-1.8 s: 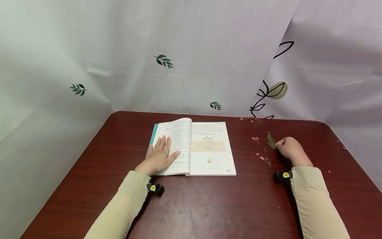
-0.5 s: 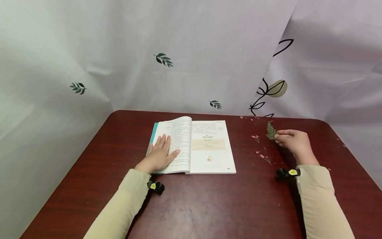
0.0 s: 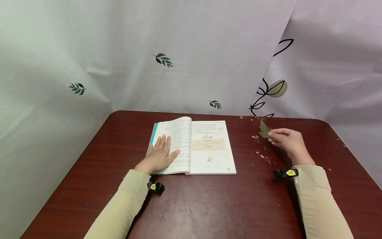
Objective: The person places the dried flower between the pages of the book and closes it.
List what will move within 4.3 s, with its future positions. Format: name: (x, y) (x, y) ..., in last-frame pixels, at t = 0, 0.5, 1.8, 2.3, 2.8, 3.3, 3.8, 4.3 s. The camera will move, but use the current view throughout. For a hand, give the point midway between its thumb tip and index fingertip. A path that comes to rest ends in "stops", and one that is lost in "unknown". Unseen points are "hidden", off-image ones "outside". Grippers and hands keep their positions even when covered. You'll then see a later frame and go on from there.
green pressed fern leaf: (264, 129) (251, 129) (222, 130) (209, 131) (201, 133) (198, 135) stops
right hand: (269, 133) (256, 132) (227, 133) (213, 134) (202, 135) (198, 138) (198, 139) (202, 136)

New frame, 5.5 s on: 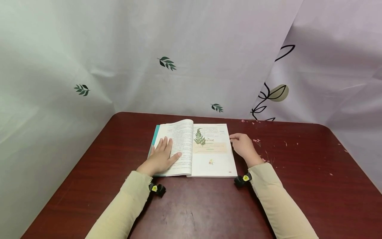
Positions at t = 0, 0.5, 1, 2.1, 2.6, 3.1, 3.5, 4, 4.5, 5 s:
right hand: (230, 138) (229, 137) (224, 136) (195, 148) (191, 154) (192, 157) (191, 158) (190, 158) (194, 154) (223, 135)

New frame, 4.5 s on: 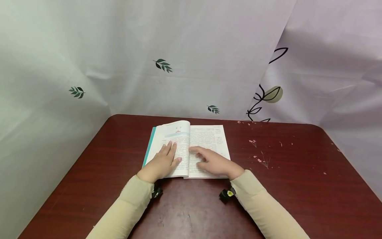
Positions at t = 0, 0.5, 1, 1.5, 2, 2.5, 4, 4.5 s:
pink dried flower sprig: (253, 141) (253, 141) (253, 141) (252, 142) (252, 142) (252, 142) (240, 134) (234, 128)
right hand: (190, 156) (219, 136) (250, 134) (254, 146) (259, 147) (259, 146) (243, 135) (237, 130)

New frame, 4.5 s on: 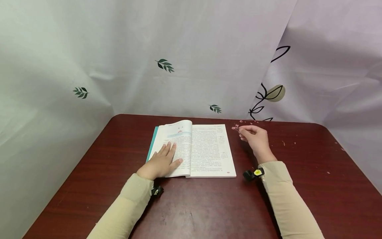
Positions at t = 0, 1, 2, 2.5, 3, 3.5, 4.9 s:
pink dried flower sprig: (236, 127) (215, 129) (198, 133) (195, 137) stops
right hand: (239, 129) (218, 131) (199, 134) (197, 139) (197, 139) (196, 140) (227, 140)

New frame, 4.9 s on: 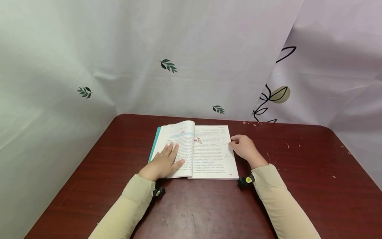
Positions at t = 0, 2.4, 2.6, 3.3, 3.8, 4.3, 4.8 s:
right hand: (230, 141) (200, 149) (198, 151) (195, 157) stops

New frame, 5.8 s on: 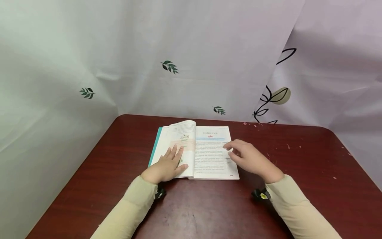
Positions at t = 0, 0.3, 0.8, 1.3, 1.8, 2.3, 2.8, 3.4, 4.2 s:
pink dried flower sprig: (266, 162) (266, 162) (266, 162) (265, 162) (269, 162) (266, 163) (261, 158) (254, 151) (236, 142)
right hand: (225, 152) (240, 150) (263, 154) (274, 166) (272, 169) (271, 165) (264, 161) (257, 154) (239, 146)

